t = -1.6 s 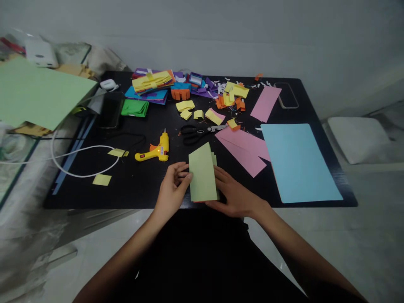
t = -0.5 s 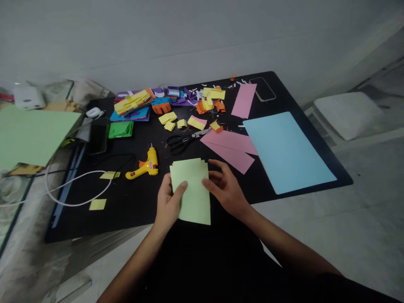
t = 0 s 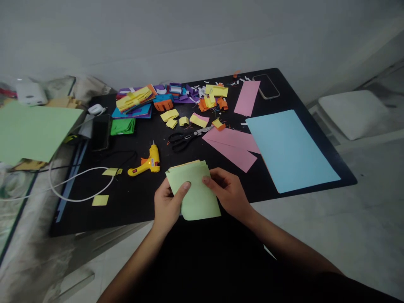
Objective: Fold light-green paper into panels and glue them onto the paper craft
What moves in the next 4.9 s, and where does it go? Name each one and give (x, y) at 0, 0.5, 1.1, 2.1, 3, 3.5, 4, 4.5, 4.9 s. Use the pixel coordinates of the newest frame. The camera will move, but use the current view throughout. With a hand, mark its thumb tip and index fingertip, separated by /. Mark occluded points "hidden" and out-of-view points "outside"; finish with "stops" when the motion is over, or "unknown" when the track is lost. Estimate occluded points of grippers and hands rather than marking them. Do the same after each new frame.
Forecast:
folded light-green paper sheet: (195, 192) (193, 178) (198, 178) (198, 179) (194, 183) (195, 190) (191, 190) (191, 187) (196, 184)
multicolored paper craft with light-green panels: (187, 165) (192, 173) (198, 175) (198, 175) (194, 184) (196, 182) (194, 185) (189, 184) hidden
left hand: (189, 182)/(185, 176) (184, 189)/(173, 160) (183, 186)/(187, 182) (183, 185)/(186, 179) (182, 192)/(184, 183) (186, 186)/(187, 184) (189, 191)/(190, 187) (185, 197)/(185, 184) (184, 183)/(187, 177)
right hand: (199, 182)/(201, 180) (207, 179)/(201, 176) (212, 179)/(210, 176) (214, 177)/(210, 174) (207, 185)/(208, 180) (207, 188)/(204, 177) (209, 186)/(204, 177) (209, 184)/(208, 183) (208, 177)/(214, 166)

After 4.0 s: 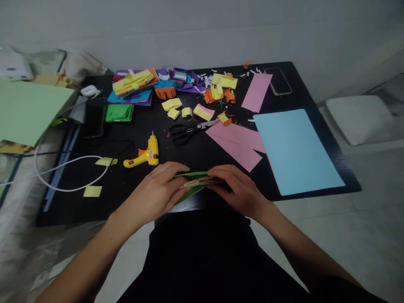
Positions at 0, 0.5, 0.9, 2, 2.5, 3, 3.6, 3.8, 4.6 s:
folded light-green paper sheet: (192, 187) (193, 184) (198, 181) (203, 175) (186, 177) (182, 185) (191, 182) (194, 182) (199, 186)
multicolored paper craft with light-green panels: (195, 182) (191, 182) hidden hidden (193, 158) (184, 174) (208, 170) hidden hidden
left hand: (190, 188)/(190, 184) (185, 195)/(186, 181) (185, 179)/(189, 173) (186, 176)/(184, 179) (167, 175)/(164, 176) (161, 178)/(157, 178) (166, 183)/(168, 184) (167, 181)/(175, 181) (188, 186)/(193, 181)
right hand: (212, 184)/(207, 175) (212, 182)/(211, 182) (211, 175)/(218, 163) (215, 160)/(210, 156) (201, 184)/(198, 168) (204, 196)/(198, 180) (212, 191)/(211, 161) (212, 192)/(206, 176) (208, 179)/(205, 179)

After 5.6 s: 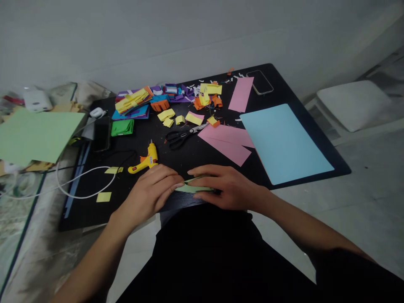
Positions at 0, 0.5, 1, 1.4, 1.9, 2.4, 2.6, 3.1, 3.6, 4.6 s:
folded light-green paper sheet: (190, 188) (190, 184) (185, 178) (182, 186) (185, 193) (187, 197) (188, 200) (188, 191) (196, 175) (193, 120)
multicolored paper craft with light-green panels: hidden hidden (205, 168) (192, 158) (193, 163) (197, 167) (196, 167) (191, 157) (191, 152) (190, 139)
left hand: (178, 185)/(185, 182) (178, 188)/(186, 183) (171, 175)/(174, 175) (173, 169)/(172, 174) (181, 176)/(180, 182) (184, 179)/(183, 184) (188, 183)/(187, 186) (182, 178)/(181, 183) (184, 173)/(182, 175) (148, 123)/(151, 118)
right hand: (197, 196)/(187, 188) (199, 191)/(194, 188) (198, 186)/(203, 157) (193, 202)/(200, 151) (193, 194)/(193, 163) (195, 190)/(196, 164) (194, 189)/(195, 164) (196, 176)/(197, 155) (199, 154)/(201, 154) (186, 95)/(185, 82)

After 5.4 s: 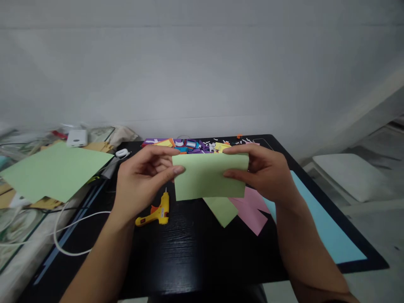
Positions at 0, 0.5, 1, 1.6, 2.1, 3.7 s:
folded light-green paper sheet: (209, 176) (206, 175) (205, 174) (203, 181) (204, 168) (210, 186)
left hand: (183, 169)/(179, 152) (184, 171)/(181, 156) (184, 169)/(180, 159) (183, 160)/(179, 155) (184, 162)/(188, 157) (185, 166)/(187, 163)
right hand: (223, 175)/(225, 153) (222, 171)/(223, 153) (220, 171)/(221, 156) (234, 161)/(226, 148) (227, 156)/(228, 155) (218, 169)/(216, 162)

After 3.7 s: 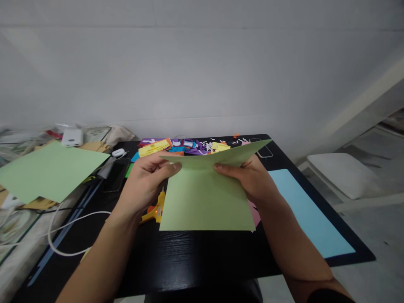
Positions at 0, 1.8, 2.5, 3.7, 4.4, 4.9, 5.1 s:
folded light-green paper sheet: (205, 183) (199, 177) (201, 181) (197, 188) (199, 195) (200, 185) (201, 187)
left hand: (181, 164)/(183, 162) (178, 162)/(169, 168) (193, 170)/(192, 171) (182, 171)/(181, 163) (169, 176)/(187, 181) (188, 191)/(198, 177) (187, 191)/(200, 180)
right hand: (213, 167)/(211, 160) (216, 163)/(209, 160) (205, 172)/(203, 160) (222, 164)/(212, 164) (217, 178)/(218, 165) (206, 190)/(203, 181) (206, 192)/(204, 182)

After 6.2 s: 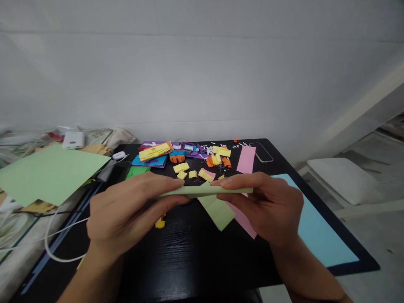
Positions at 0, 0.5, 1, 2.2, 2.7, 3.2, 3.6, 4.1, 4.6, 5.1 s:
folded light-green paper sheet: (202, 190) (201, 197) (197, 197) (195, 212) (199, 216) (200, 214) (207, 201) (206, 199) (201, 196) (204, 197)
left hand: (182, 199)/(187, 182) (179, 196)/(188, 187) (179, 185)/(181, 181) (194, 193)/(199, 190) (196, 193)/(202, 192) (195, 193)/(200, 193) (189, 192)/(201, 195) (196, 204)/(205, 193) (191, 201)/(197, 194) (192, 202)/(196, 196)
right hand: (215, 196)/(222, 184) (215, 199)/(221, 186) (213, 186)/(218, 177) (203, 191)/(205, 185) (202, 192)/(202, 188) (203, 195)/(202, 191) (203, 207)/(206, 197) (217, 201)/(214, 199) (206, 208)/(214, 189) (207, 203)/(213, 193)

